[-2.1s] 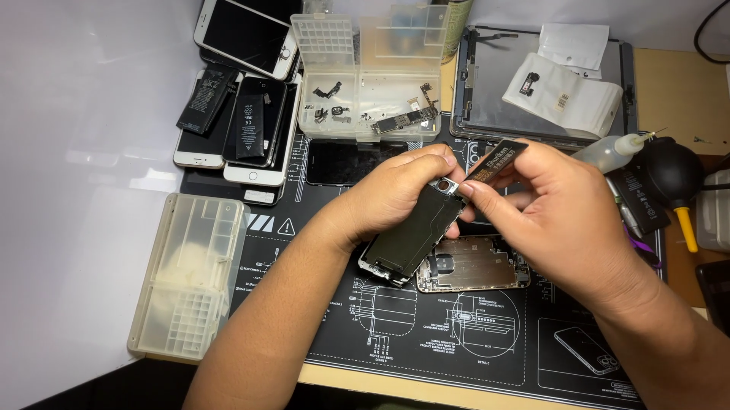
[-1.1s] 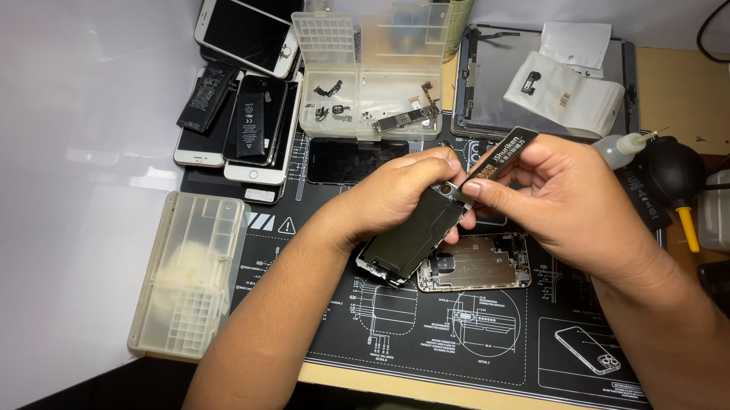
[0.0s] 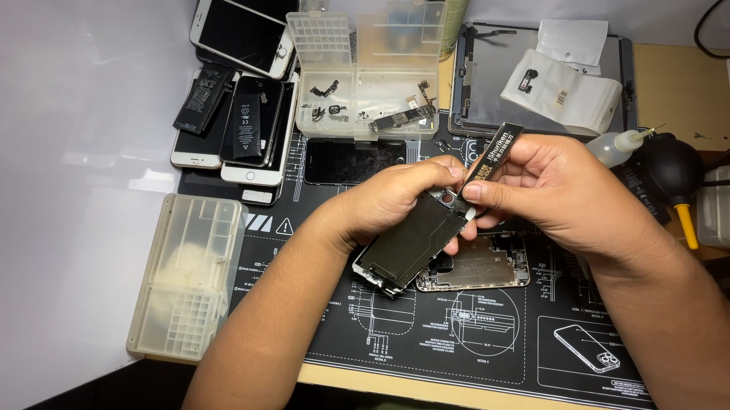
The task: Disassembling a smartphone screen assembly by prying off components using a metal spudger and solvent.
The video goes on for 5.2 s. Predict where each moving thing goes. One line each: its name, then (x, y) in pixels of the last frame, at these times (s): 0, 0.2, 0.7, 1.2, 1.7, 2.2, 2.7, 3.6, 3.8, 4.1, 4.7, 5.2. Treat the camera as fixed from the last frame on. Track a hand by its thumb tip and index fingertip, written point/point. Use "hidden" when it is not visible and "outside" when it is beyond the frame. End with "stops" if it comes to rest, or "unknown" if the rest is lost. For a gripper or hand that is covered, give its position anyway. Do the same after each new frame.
white-framed phone screen assembly: (413, 239) (413, 241) (410, 242) (415, 204) (416, 205) (415, 204) (425, 195) (418, 174) (419, 175) (418, 174) (406, 174) (418, 179)
flat black metal spudger: (492, 157) (489, 159) (490, 155) (602, 140) (707, 137) (644, 209) (646, 213) (651, 228) stops
gray metal screen backplate: (412, 239) (412, 241) (409, 242) (413, 207) (415, 207) (414, 208) (425, 199) (423, 178) (423, 178) (427, 176) (459, 156) (529, 118)
left hand: (463, 174)/(462, 194) (464, 174)/(461, 195) (469, 168)/(471, 201) (417, 113)/(453, 144) (423, 117)/(462, 142) (426, 118)/(463, 143) (398, 103)/(469, 128) (373, 109)/(425, 113) (372, 108)/(427, 113) (366, 108)/(424, 112) (337, 100)/(412, 104) (390, 130)/(424, 110)
right hand: (468, 192)/(458, 177) (466, 196)/(454, 179) (466, 188)/(450, 173) (584, 170)/(602, 158) (703, 158)/(713, 137) (629, 206)/(649, 187) (531, 232)/(555, 182) (417, 227)/(450, 154) (412, 228)/(448, 156) (413, 225)/(461, 160) (436, 204)/(463, 148) (525, 149)/(488, 122)

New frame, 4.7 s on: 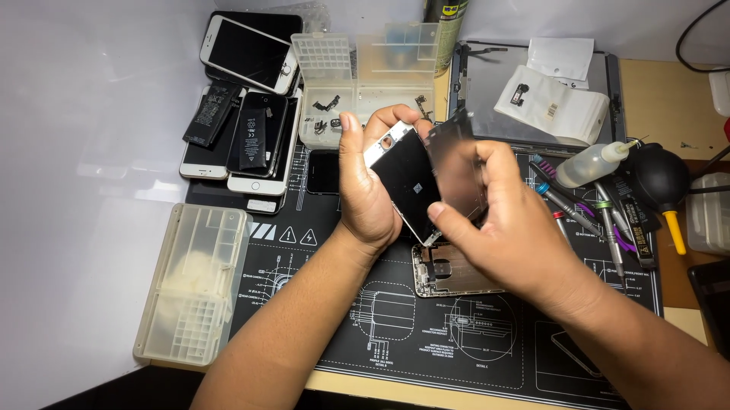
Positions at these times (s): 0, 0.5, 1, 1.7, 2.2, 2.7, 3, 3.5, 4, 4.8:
white-framed phone screen assembly: (407, 183) (419, 188) (420, 192) (417, 193) (416, 195) (413, 193) (397, 180) (385, 171) (374, 165) (377, 166)
gray metal screen backplate: (457, 166) (522, 131) (497, 155) (490, 162) (484, 169) (501, 154) (534, 138) (559, 110) (501, 135) (478, 120)
left hand: (343, 114)/(412, 118) (391, 142)/(423, 123) (414, 145)/(434, 128) (405, 156)/(431, 127) (415, 155)/(433, 133) (387, 143)/(422, 131) (350, 124)/(383, 112) (327, 122)/(361, 103) (304, 121)/(342, 98) (317, 119)/(349, 99)
right hand: (436, 212)/(461, 159) (518, 159)/(484, 134) (491, 181)/(461, 159) (480, 185)/(457, 163) (475, 192)/(452, 165) (502, 174)/(458, 153) (579, 155)/(472, 147) (575, 140)/(559, 179) (500, 176)/(515, 121) (496, 144)/(474, 100)

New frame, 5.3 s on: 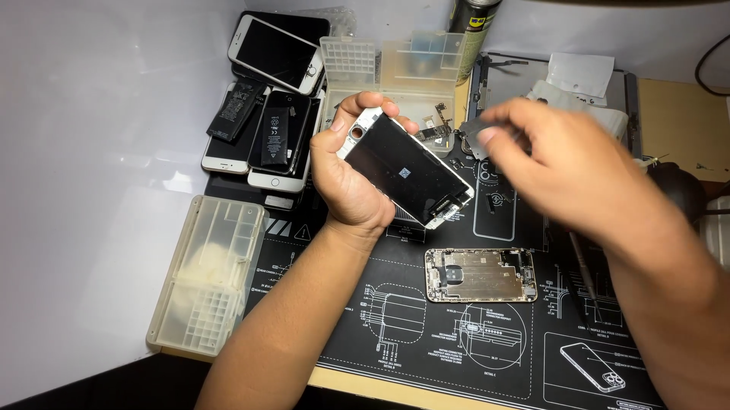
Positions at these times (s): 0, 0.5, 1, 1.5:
white-framed phone screen assembly: (404, 169) (455, 155) (491, 182) (428, 147)
left hand: (343, 122)/(376, 105) (409, 153)/(396, 96) (521, 211)/(503, 123) (460, 162)/(409, 84)
right hand: (485, 133)/(483, 125) (509, 188)/(508, 157) (536, 174)/(522, 159) (499, 197)/(486, 155)

